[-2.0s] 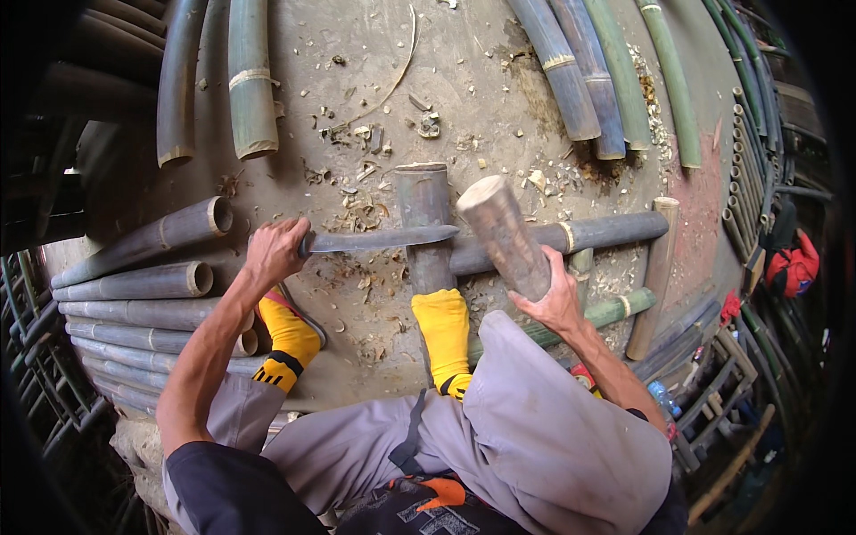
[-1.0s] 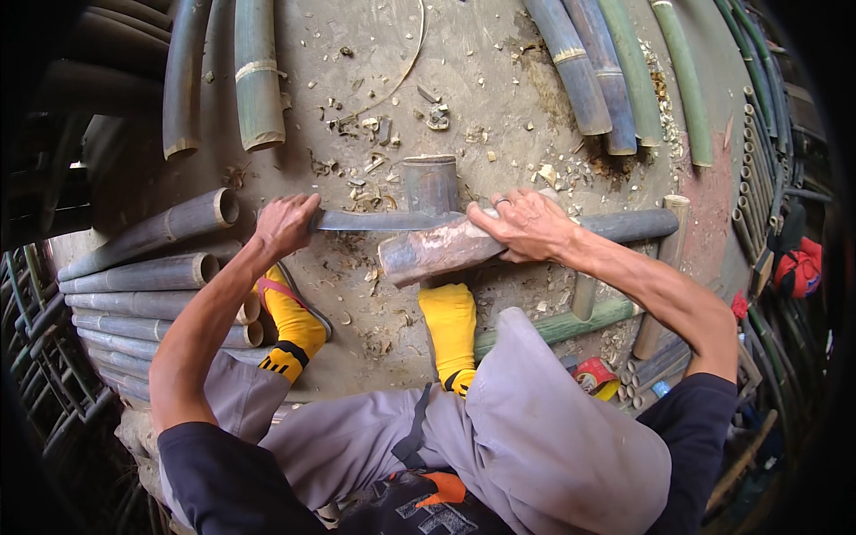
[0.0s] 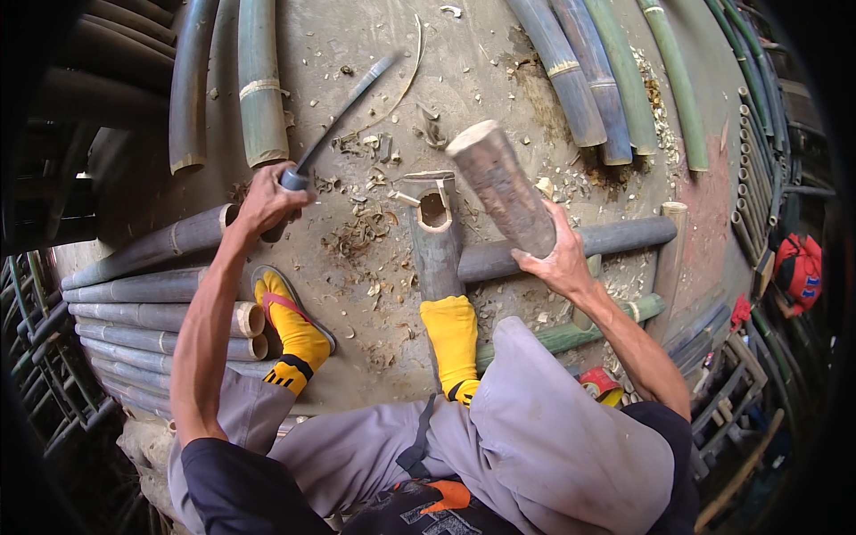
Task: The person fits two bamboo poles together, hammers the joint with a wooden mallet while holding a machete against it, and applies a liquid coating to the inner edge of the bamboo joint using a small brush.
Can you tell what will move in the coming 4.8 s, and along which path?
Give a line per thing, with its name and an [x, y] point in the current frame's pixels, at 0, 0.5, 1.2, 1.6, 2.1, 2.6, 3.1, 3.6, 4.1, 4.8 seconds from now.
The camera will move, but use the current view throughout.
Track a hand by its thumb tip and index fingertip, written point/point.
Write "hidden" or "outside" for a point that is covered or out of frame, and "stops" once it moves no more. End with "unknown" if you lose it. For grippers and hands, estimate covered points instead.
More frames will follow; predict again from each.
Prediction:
machete with blue-banded handle: [328, 134] [366, 238] [365, 241] [363, 238] [362, 235] [308, 127] [367, 229] [363, 203] stops
wooden log mallet: [504, 191] [524, 241] [475, 308] [457, 331] [443, 267] [503, 200] [518, 265] [529, 235] [510, 222] [498, 248]
left hand: [303, 202]/[293, 192] [311, 240]/[312, 230] [305, 242]/[307, 230] [303, 238]/[307, 227] [301, 234]/[309, 224] [307, 203]/[300, 194] [316, 243]/[312, 229] [316, 227]/[309, 213] stops
right hand: [514, 257]/[536, 201] [519, 294]/[549, 247] [517, 317]/[512, 266] [505, 289]/[472, 273] [495, 284]/[461, 238] [516, 262]/[538, 206] [514, 289]/[522, 257] [517, 271]/[541, 225] [508, 247]/[520, 196] [498, 276]/[513, 235]

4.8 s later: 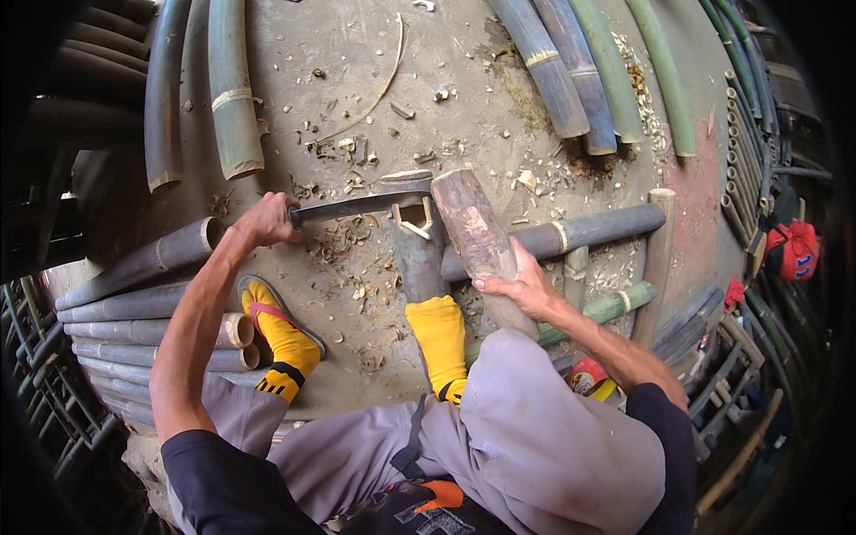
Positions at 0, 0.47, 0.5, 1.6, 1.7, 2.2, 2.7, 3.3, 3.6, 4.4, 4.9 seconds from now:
machete with blue-banded handle: [341, 209] [352, 242] [359, 246] [351, 235] [352, 234] [349, 232] [306, 141] [320, 223] [335, 252] [352, 206] [347, 226]
wooden log mallet: [481, 245] [526, 241] [527, 244] [466, 319] [449, 285] [418, 289] [485, 168] [423, 196] [469, 172] [531, 184] [506, 190]
left hand: [294, 234]/[291, 222] [311, 264]/[302, 251] [312, 264]/[304, 251] [295, 242]/[295, 231] [295, 240]/[296, 229] [291, 240]/[297, 226] [290, 219]/[282, 203] [273, 244]/[268, 231] [280, 263]/[280, 248] [310, 241]/[300, 226] [305, 240]/[302, 226]
right hand: [482, 274]/[496, 231] [513, 266]/[526, 239] [513, 269]/[528, 241] [498, 308]/[490, 282] [491, 280]/[464, 256] [470, 291]/[433, 262] [488, 242]/[512, 177] [474, 240]/[448, 172] [491, 237]/[506, 168] [512, 240]/[547, 179] [504, 242]/[537, 176]

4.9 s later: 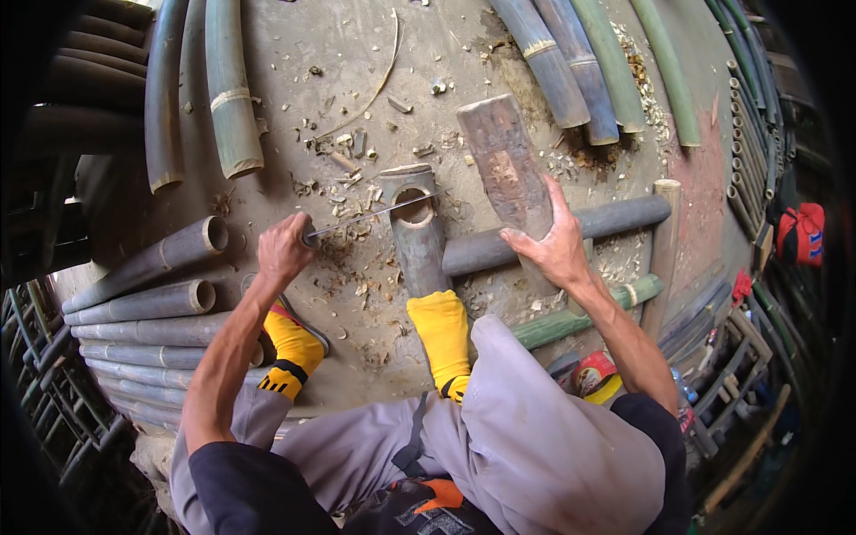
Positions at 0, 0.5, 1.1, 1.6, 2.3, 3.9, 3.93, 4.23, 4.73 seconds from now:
machete with blue-banded handle: [350, 222] [360, 234] [345, 192] [365, 164] [350, 164] [614, 274] stops
wooden log mallet: [511, 185] [472, 315] [476, 233] [515, 258] [486, 134] [528, 273] stops
left hand: [309, 237]/[306, 223] [306, 243]/[308, 232] [336, 251]/[333, 241] [376, 240]/[369, 229] [365, 237]/[357, 226] [382, 118]/[358, 99] [380, 102]/[355, 86] [412, 132]/[392, 132] [407, 139]/[388, 142]
right hand: [507, 236]/[539, 168] [510, 276]/[498, 255] [490, 290]/[505, 234] [495, 306]/[532, 258] [507, 179]/[516, 117] [577, 314]/[596, 308] [576, 313]/[595, 307] [572, 318]/[595, 310] [588, 359]/[593, 359]

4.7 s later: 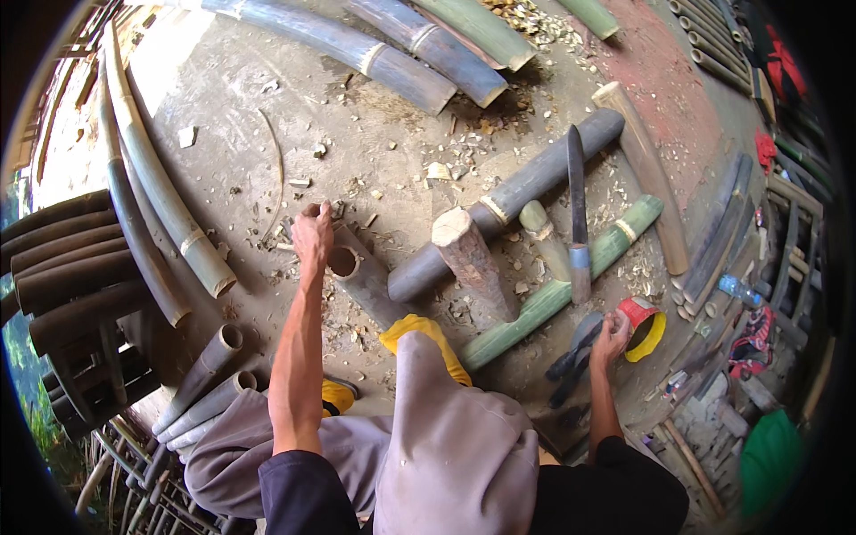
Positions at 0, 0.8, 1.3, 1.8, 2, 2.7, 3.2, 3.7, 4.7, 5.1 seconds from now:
red and yellow bucket: [641, 329] [641, 329] [641, 329] [638, 327] [640, 324] [678, 245] [422, 79] [309, 99] [317, 99] [317, 99]
left hand: [326, 202]/[319, 210] [338, 199]/[334, 203] [322, 204]/[320, 206] [322, 204]/[319, 204] [322, 205]/[320, 205] [329, 203]/[326, 203] [330, 204]/[329, 206] [335, 205]/[334, 209] [325, 199]/[320, 200] [319, 225]/[319, 223]
right hand: [608, 314]/[616, 310] [610, 378]/[613, 379] [635, 349]/[627, 349] [623, 343]/[621, 335] [625, 342]/[624, 333] [681, 289]/[684, 276] [502, 109]/[489, 90] [357, 109]/[353, 98] [547, 347]/[555, 333] [571, 384]/[591, 382]

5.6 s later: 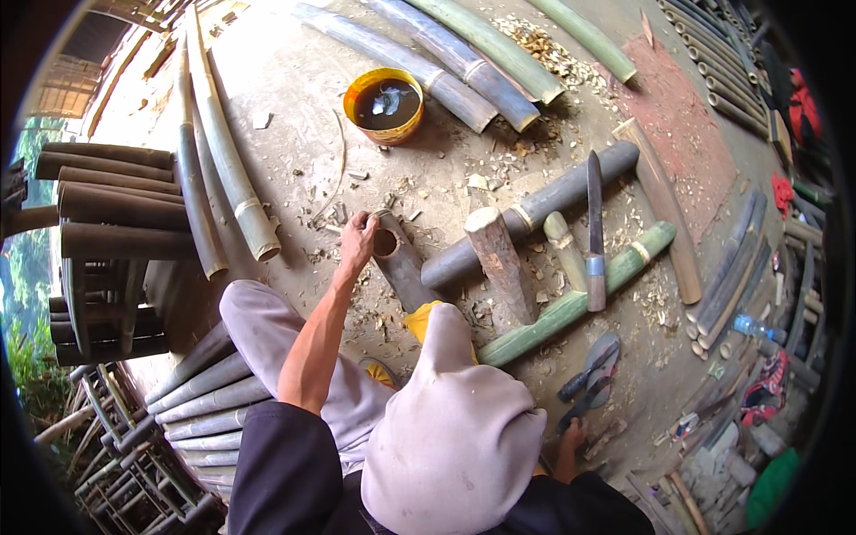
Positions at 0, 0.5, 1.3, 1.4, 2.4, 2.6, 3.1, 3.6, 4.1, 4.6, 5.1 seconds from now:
wooden log mallet: [502, 265] [502, 265] [502, 265] [502, 265] [502, 265] [502, 265] [502, 265] [517, 255] [536, 161] stops
curved knife with black wrapped handle: hidden hidden [490, 218] [435, 160] [428, 201] [445, 197] [379, 195] [339, 233] [396, 227] [441, 255] [450, 245]
thin curved bamboo strip: [342, 167] [342, 167] [342, 167] [342, 167] [328, 170] [259, 145] hidden hidden hidden hidden hidden
left hand: [375, 215]/[371, 223] [381, 218]/[378, 219] [391, 212]/[391, 213] [395, 210]/[396, 211] [344, 235]/[341, 234] [264, 155]/[266, 159] [385, 199]/[398, 184] [360, 231]/[353, 225] [411, 226]/[410, 215] [423, 237]/[445, 242] [431, 243]/[449, 237]
right hand: [570, 418]/[583, 418] [577, 424]/[590, 428] [485, 255]/[505, 217] [449, 185]/[458, 150] [429, 222]/[442, 194] [445, 219]/[458, 190] [415, 260]/[431, 209] [513, 278]/[530, 262] [430, 279]/[431, 219] [477, 271]/[466, 241] [487, 234]/[456, 220]

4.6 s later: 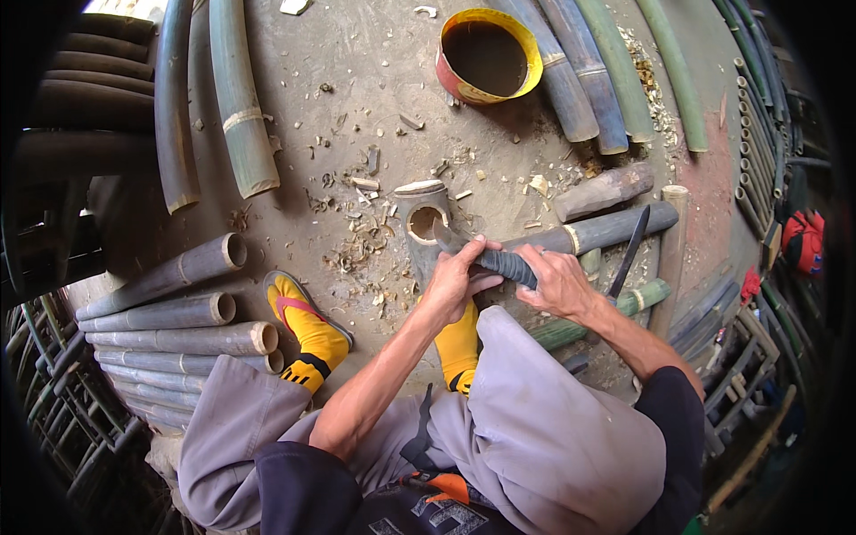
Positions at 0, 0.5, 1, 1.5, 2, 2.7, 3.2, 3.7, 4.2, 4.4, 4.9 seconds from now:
curved knife with black wrapped handle: [490, 258] [497, 246] [457, 282] [485, 248] [437, 221] [497, 253] [537, 88] [492, 254] [486, 258] [463, 280] [476, 279]
left hand: [480, 234]/[496, 244] [479, 237]/[496, 234] [445, 256]/[455, 270] [475, 239]/[482, 249] [422, 217]/[437, 198] [492, 236]/[503, 245] [503, 248]/[502, 236] [477, 240]/[497, 240] [471, 245]/[486, 251] [451, 259]/[460, 274] [470, 258]/[476, 275]
right hand: [521, 287]/[520, 252] [540, 250]/[515, 223] [468, 313]/[473, 289] [497, 268]/[501, 242] [454, 193]/[457, 185] [523, 279]/[521, 249] [550, 110]/[545, 80] [532, 280]/[494, 237] [522, 272]/[480, 241] [476, 308]/[458, 261] [486, 307]/[493, 278]

